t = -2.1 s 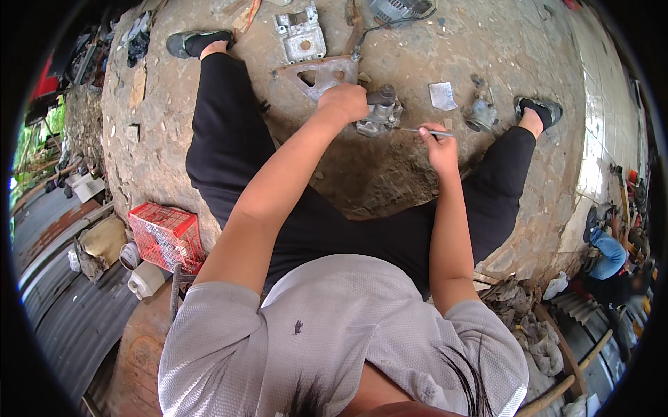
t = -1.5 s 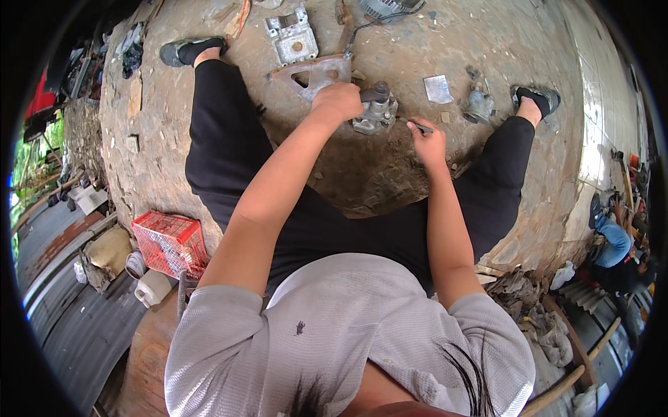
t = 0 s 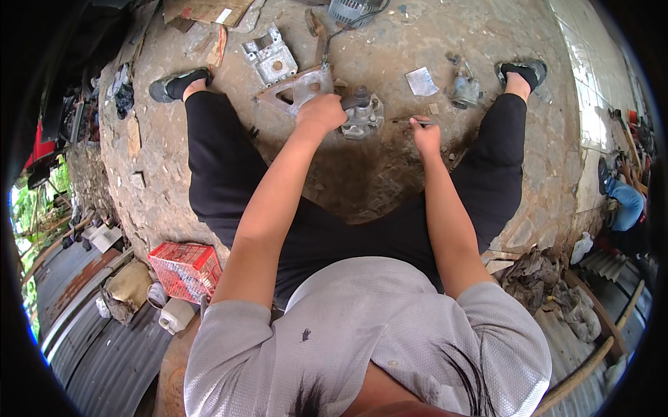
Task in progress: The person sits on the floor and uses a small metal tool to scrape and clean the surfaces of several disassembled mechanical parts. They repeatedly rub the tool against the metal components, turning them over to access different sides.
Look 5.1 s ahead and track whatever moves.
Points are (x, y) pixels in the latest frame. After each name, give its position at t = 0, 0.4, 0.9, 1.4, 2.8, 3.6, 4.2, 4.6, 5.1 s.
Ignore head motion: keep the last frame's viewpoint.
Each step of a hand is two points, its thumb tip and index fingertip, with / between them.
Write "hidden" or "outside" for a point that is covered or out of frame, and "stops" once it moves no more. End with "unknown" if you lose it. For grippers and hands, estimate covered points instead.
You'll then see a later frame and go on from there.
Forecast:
small metal scraping tool: (417, 122) (404, 128) (405, 137) (397, 137) (397, 140) (379, 138) (375, 142) (372, 141) (376, 135)
right hand: (406, 118)/(406, 118) (397, 129)/(398, 128) (393, 136)/(391, 131) (394, 151)/(395, 146) (400, 142)/(401, 138) (381, 148)/(373, 137) stops

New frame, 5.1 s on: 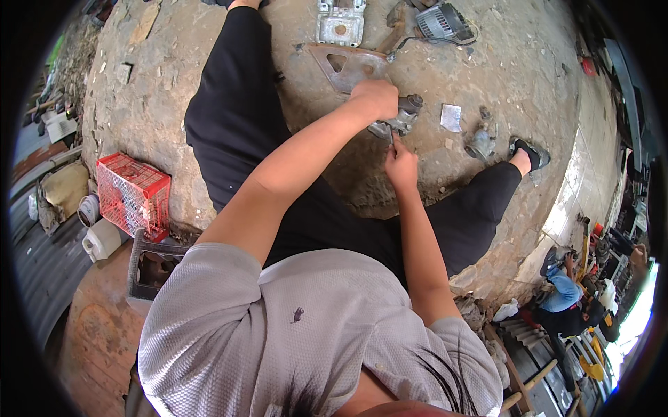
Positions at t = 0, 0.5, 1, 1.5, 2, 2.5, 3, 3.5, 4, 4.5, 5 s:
small metal scraping tool: (394, 140) (387, 142) (383, 138) (386, 144) (387, 140) (378, 142) (380, 141) (378, 139) (375, 145) (374, 141) (374, 149)
right hand: (391, 150)/(389, 136) (390, 149)/(389, 136) (383, 155)/(382, 138) (385, 159)/(384, 142) (386, 155)/(383, 141) (387, 151)/(382, 139) (389, 153)/(384, 140) (382, 154)/(377, 139) (381, 162)/(375, 147) (381, 159)/(376, 143) (386, 164)/(378, 150)

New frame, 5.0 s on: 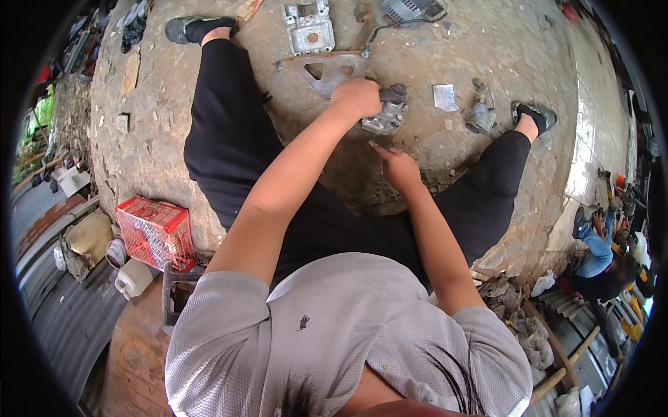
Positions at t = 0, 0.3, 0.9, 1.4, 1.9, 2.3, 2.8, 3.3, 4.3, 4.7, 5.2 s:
small metal scraping tool: (375, 146) (383, 137) (385, 138) (376, 140) (376, 129) (373, 130) (376, 125) (381, 129) stops
right hand: (389, 159)/(378, 146) (389, 156)/(379, 142) (395, 155)/(387, 139) (390, 154)/(380, 138) (382, 144)/(376, 129) (380, 144)/(374, 129) (381, 142)/(374, 124) (385, 143)/(380, 128) (389, 149)/(385, 131) (384, 151)/(377, 133) (390, 148)/(386, 131)

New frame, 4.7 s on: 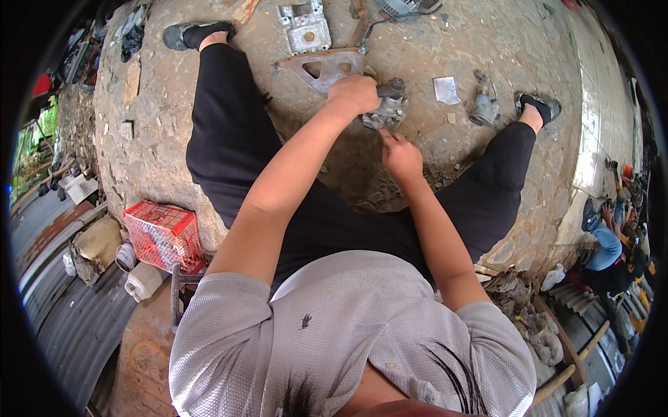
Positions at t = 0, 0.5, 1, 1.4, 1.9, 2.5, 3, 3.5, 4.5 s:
small metal scraping tool: (381, 129) (385, 127) (382, 129) (374, 133) (380, 130) (384, 134) (380, 140) (376, 142) (385, 146)

